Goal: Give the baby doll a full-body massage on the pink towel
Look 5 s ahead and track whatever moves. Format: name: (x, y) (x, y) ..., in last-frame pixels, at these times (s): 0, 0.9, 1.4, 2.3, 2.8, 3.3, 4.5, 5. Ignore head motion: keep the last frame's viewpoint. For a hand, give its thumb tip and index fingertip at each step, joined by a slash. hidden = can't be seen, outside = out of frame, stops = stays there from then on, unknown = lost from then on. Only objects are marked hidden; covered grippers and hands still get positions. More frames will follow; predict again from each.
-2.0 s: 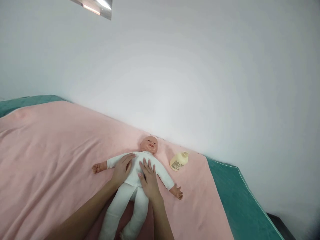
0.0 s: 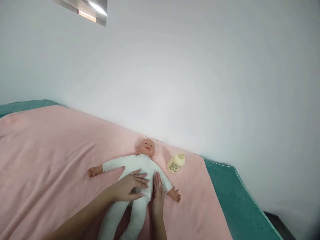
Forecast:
left hand: (143, 194)/(150, 187) (125, 163)/(131, 156) (138, 182)/(145, 180) (118, 172)/(121, 168) (99, 173)/(100, 172) (100, 165)/(97, 164) (127, 178)/(129, 171) unknown
right hand: (159, 181)/(157, 172) (138, 174)/(139, 163) (151, 178)/(153, 168) (160, 182)/(158, 175) (177, 193)/(182, 192) (173, 193)/(176, 188) (152, 187)/(153, 177) (178, 189)/(176, 184)

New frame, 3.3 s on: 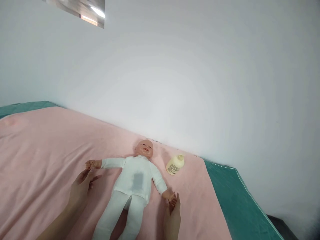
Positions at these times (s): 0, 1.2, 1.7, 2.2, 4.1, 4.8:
left hand: (97, 166)/(95, 165) (124, 180)/(127, 172) unknown
right hand: (171, 195)/(174, 190) (149, 189)/(150, 178) (177, 191)/(174, 185) unknown

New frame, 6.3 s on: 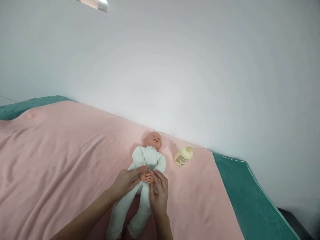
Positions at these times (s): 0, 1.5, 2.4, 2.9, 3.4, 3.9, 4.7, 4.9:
left hand: (140, 176)/(146, 167) (119, 158)/(117, 154) (132, 162)/(133, 156) unknown
right hand: (153, 181)/(151, 172) (181, 177)/(185, 174) (165, 176)/(168, 169) unknown

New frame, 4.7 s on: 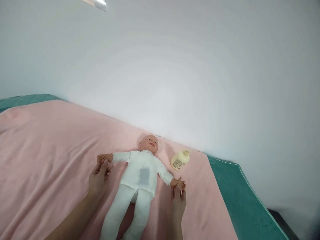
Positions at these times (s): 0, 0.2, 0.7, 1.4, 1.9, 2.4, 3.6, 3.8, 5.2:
right hand: (179, 183)/(180, 180) (182, 186)/(179, 181) (176, 186)/(180, 181) (152, 185)/(152, 175) (167, 184)/(170, 178) (179, 185)/(177, 183) (167, 148)/(165, 150) (170, 151)/(167, 150) unknown

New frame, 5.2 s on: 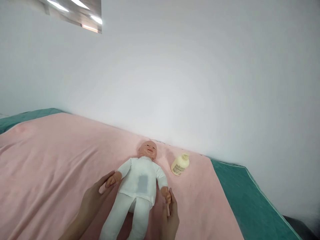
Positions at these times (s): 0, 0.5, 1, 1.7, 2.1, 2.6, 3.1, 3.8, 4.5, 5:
left hand: (113, 180)/(113, 173) (134, 144)/(134, 150) (135, 145)/(133, 153) (107, 184)/(107, 175) (106, 197)/(110, 187) (123, 153)/(119, 147) (137, 145)/(136, 148) (119, 167)/(115, 158) unknown

